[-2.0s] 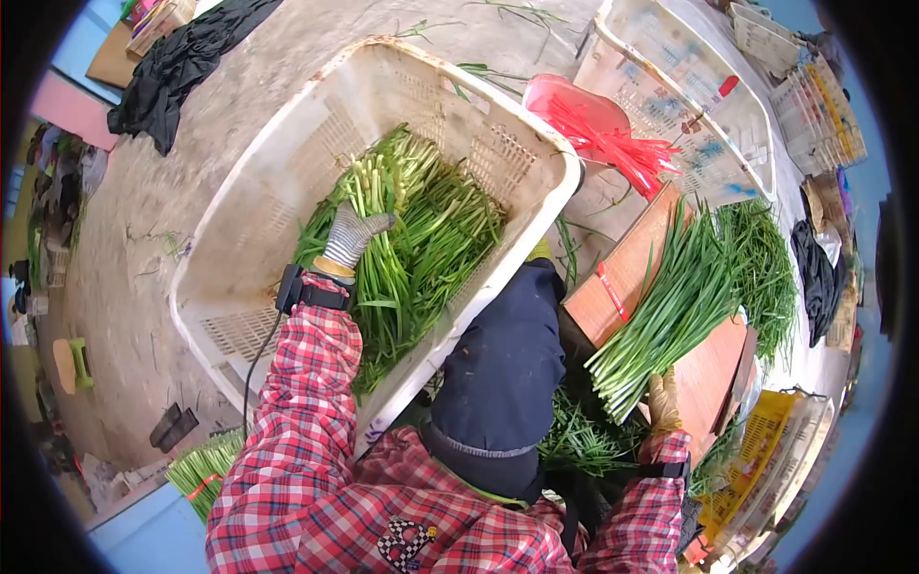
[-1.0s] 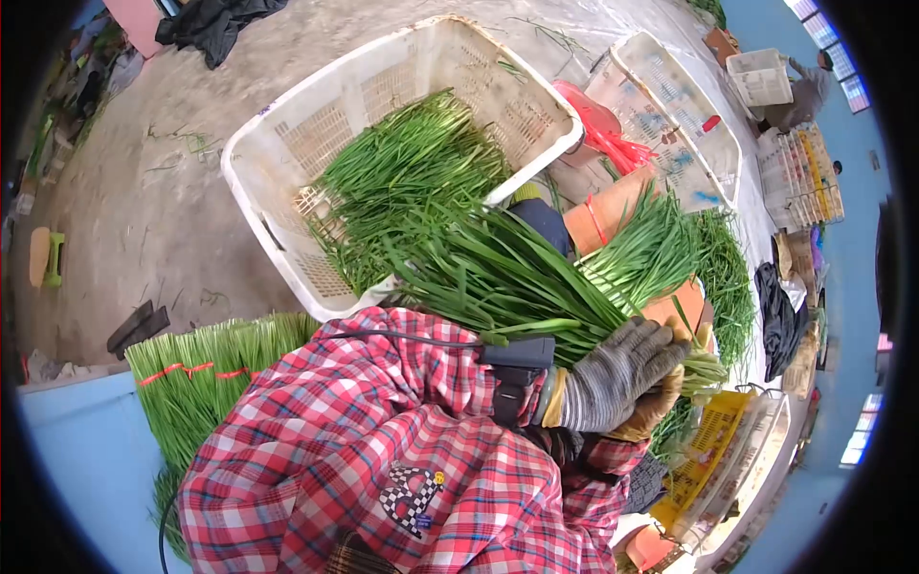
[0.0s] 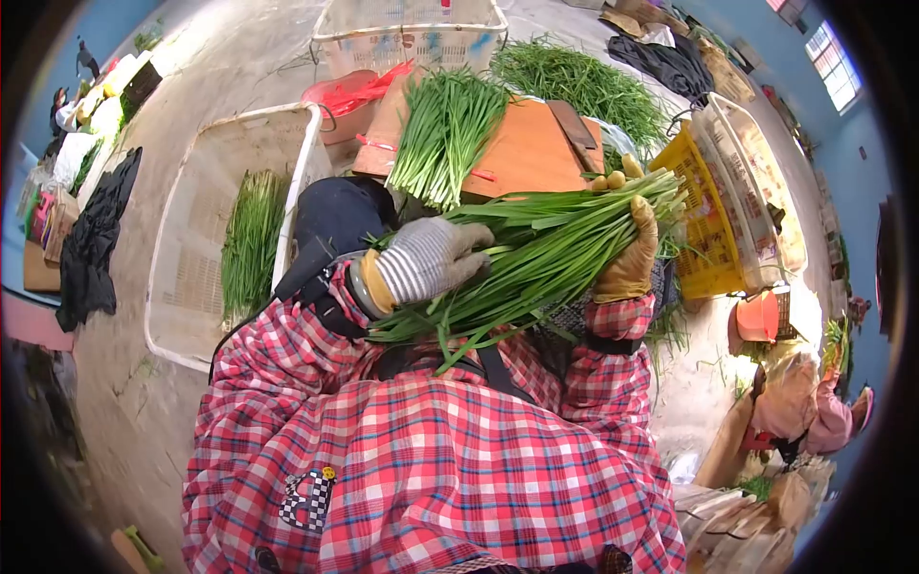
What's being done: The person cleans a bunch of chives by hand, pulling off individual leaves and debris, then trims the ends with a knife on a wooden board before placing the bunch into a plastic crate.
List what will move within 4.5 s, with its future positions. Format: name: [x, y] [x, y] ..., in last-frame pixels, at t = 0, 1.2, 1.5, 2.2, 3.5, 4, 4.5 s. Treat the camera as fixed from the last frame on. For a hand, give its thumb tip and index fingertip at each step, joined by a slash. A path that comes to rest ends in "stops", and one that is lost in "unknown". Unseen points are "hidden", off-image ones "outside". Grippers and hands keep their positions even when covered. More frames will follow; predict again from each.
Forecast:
bunch of green chives: [538, 258] [599, 285] [597, 293] [585, 266] [584, 284] [575, 271] [586, 279]
left hand: [479, 261]/[476, 237] [452, 167]/[457, 162] [650, 11]/[650, 9] [576, 268]/[580, 258] [569, 259]/[575, 249] [570, 242]/[573, 224] [572, 260]/[573, 232]
right hand: [640, 201]/[630, 165] [688, 254]/[676, 205] [639, 301]/[621, 229] [617, 247]/[617, 224] [630, 259]/[638, 226] [614, 252]/[621, 223] [624, 253]/[633, 229]

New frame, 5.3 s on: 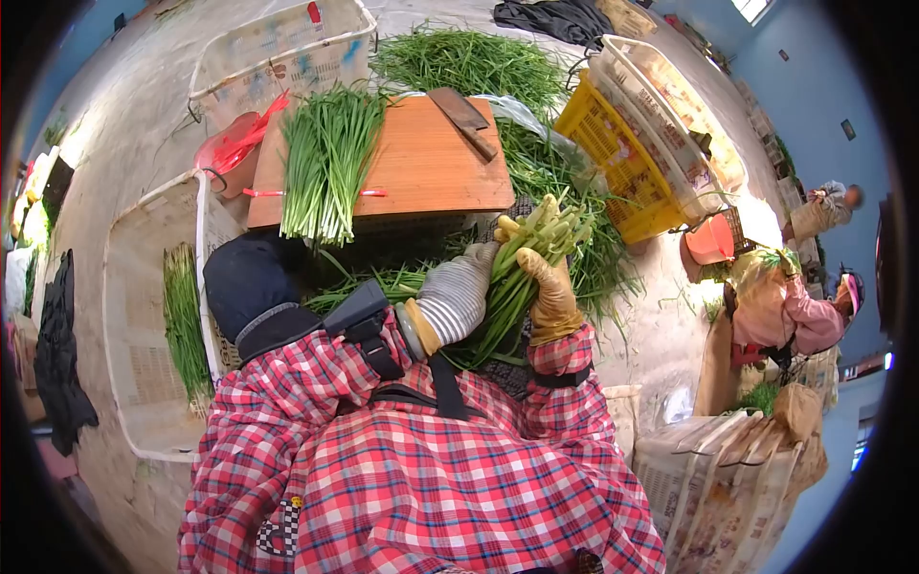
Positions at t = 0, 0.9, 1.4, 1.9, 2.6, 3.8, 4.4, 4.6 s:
bunch of green chives: [514, 280] [440, 256] [317, 161] [436, 61] [413, 148] [409, 155] stops
cleaver with wooden handle: [461, 119] [461, 119] [461, 119] [473, 117] [582, 155] [505, 135] [494, 142] [491, 137]
left hand: [476, 288]/[484, 243] [466, 294]/[476, 244] [334, 172]/[357, 175] [437, 73]/[445, 44] [438, 147]/[451, 137] stops
right hand: [518, 253]/[533, 208] [466, 154]/[443, 153] [529, 147]/[533, 124] [477, 158]/[489, 130] [562, 199]/[575, 189] [508, 187]/[519, 166] [495, 185]/[510, 178] [486, 176]/[498, 174]

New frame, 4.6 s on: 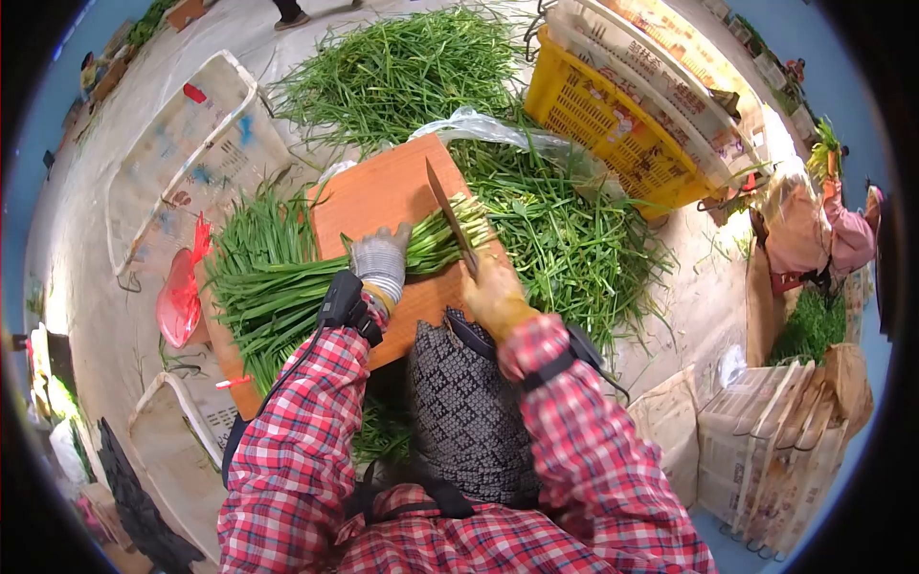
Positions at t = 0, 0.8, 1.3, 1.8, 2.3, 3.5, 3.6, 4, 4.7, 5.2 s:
bunch of green chives: [352, 273] [339, 287] [322, 243] [105, 295] [211, 489] [385, 418] [330, 414] [248, 245] [346, 434] [327, 444]
cleaver with wooden handle: [449, 215] [473, 245] [534, 196] [469, 238] [559, 238] [548, 220] [545, 217] [525, 215] [439, 222] [384, 210]
left hand: [390, 247]/[399, 230] [391, 246]/[394, 229] [358, 229]/[358, 203] [106, 300]/[119, 247] [210, 506]/[180, 401] [370, 405]/[374, 384] [308, 411]/[322, 384] [199, 234]/[196, 220] [356, 454]/[356, 416] [338, 469]/[340, 434]
right hand: [462, 278]/[477, 262] [493, 305]/[500, 278] [533, 261]/[546, 226] [520, 293]/[493, 261] [595, 295]/[579, 256] [568, 272]/[574, 237] [565, 272]/[572, 236] [553, 274]/[557, 235] [488, 264]/[471, 232] [417, 250]/[392, 230]

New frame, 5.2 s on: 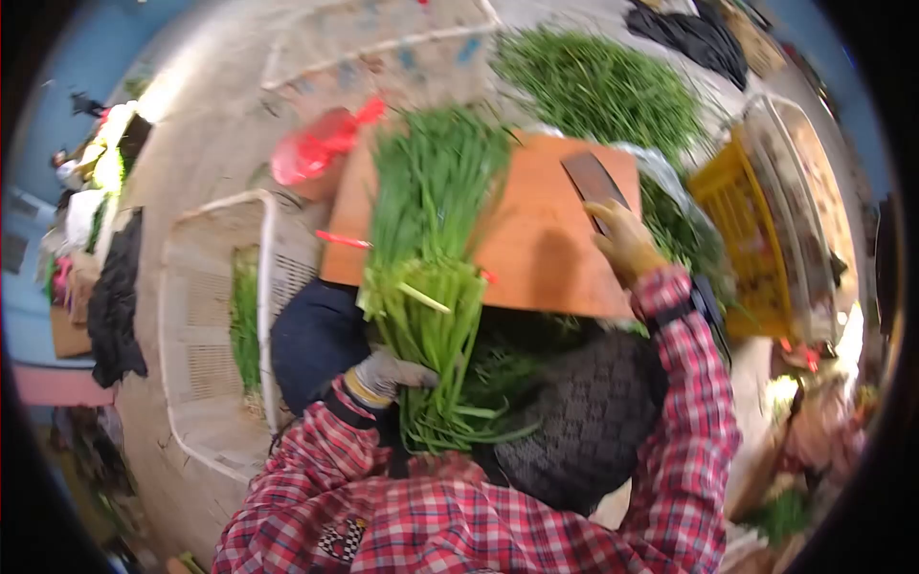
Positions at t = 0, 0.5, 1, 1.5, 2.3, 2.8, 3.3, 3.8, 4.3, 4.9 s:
bunch of green chives: [431, 352] [415, 351] [418, 368] [493, 403] outside outside [533, 511] [662, 441] [647, 465] outside
cleaver with wooden handle: [596, 189] [602, 211] stops
left hand: [428, 381]/[448, 349] [414, 395]/[438, 344] [414, 396]/[442, 365] [503, 428]/[495, 355] outside [392, 570]/[528, 567] [474, 527]/[528, 486] [518, 461]/[558, 409] [514, 470]/[564, 446] outside/[380, 562]
right hand: [599, 237]/[591, 209] [545, 223]/[551, 220] [599, 310]/[605, 302] [483, 484]/[577, 352] unknown

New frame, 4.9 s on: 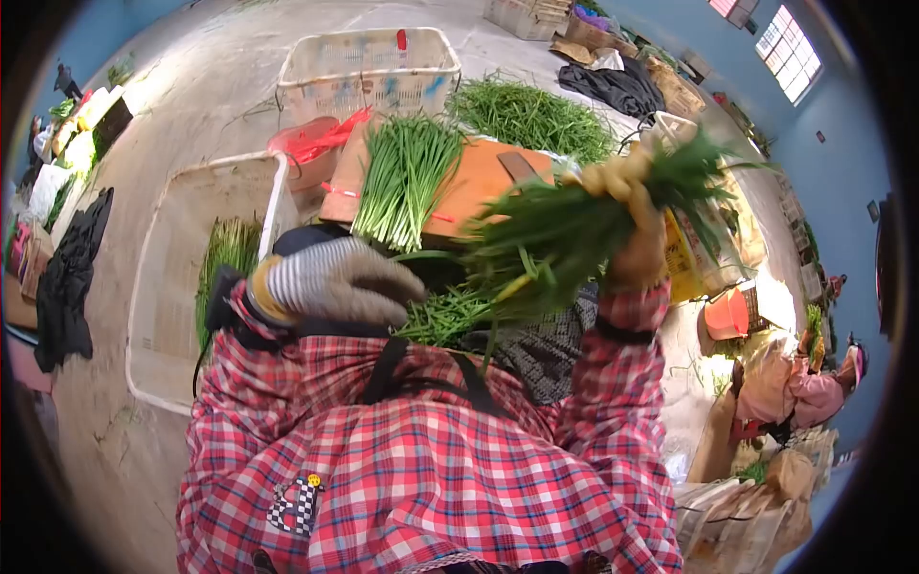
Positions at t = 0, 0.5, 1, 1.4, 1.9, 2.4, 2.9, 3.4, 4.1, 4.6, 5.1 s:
bunch of green chives: [582, 227] [539, 216] [504, 188] [413, 174] [359, 159] [351, 157] [343, 172] [341, 176] [336, 168] [317, 175] [339, 161]
left hand: [397, 320]/[412, 297] [455, 192]/[472, 94] [500, 182]/[525, 160] [392, 99]/[420, 96] [334, 92]/[345, 81] [320, 98]/[338, 87] [294, 105]/[318, 94] [302, 104]/[318, 97] [293, 104]/[298, 98] [257, 114]/[271, 109] [263, 93]/[281, 92]
right hand: [623, 181]/[603, 180] [563, 146]/[543, 127] [488, 96]/[490, 58] [557, 152]/[542, 124] [435, 267]/[444, 245] [416, 244]/[411, 247] [508, 315]/[491, 313] [450, 220]/[438, 215] [429, 242]/[440, 229] [529, 315]/[512, 288] [428, 257]/[428, 225]

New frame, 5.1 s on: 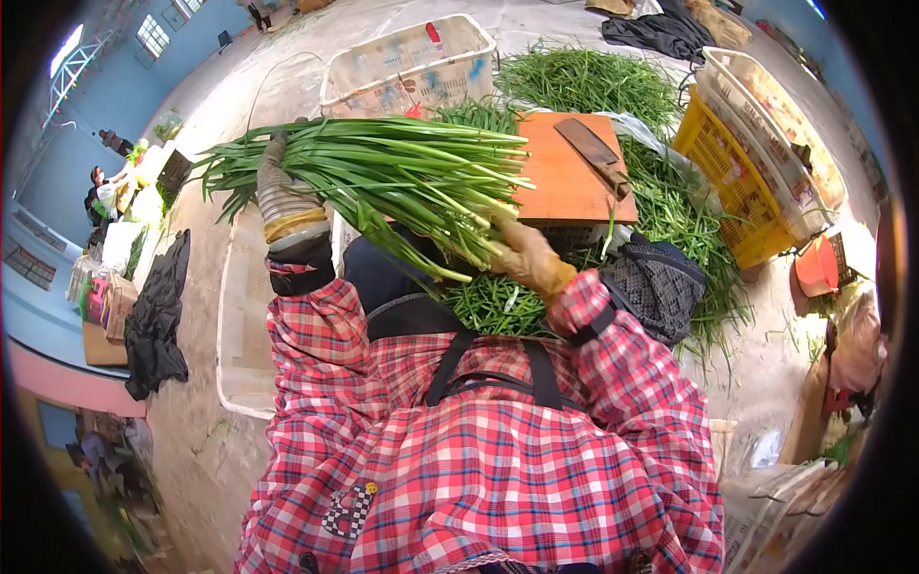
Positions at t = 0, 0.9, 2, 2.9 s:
bunch of green chives: [373, 172] [331, 157] [356, 170] [343, 163]
left hand: [280, 131]/[299, 123] [247, 140]/[263, 127] [272, 141]/[289, 127] [257, 161]/[272, 145]
right hand: [482, 250]/[479, 216] [604, 296]/[596, 254] [451, 307]/[460, 318] [530, 306]/[520, 276]

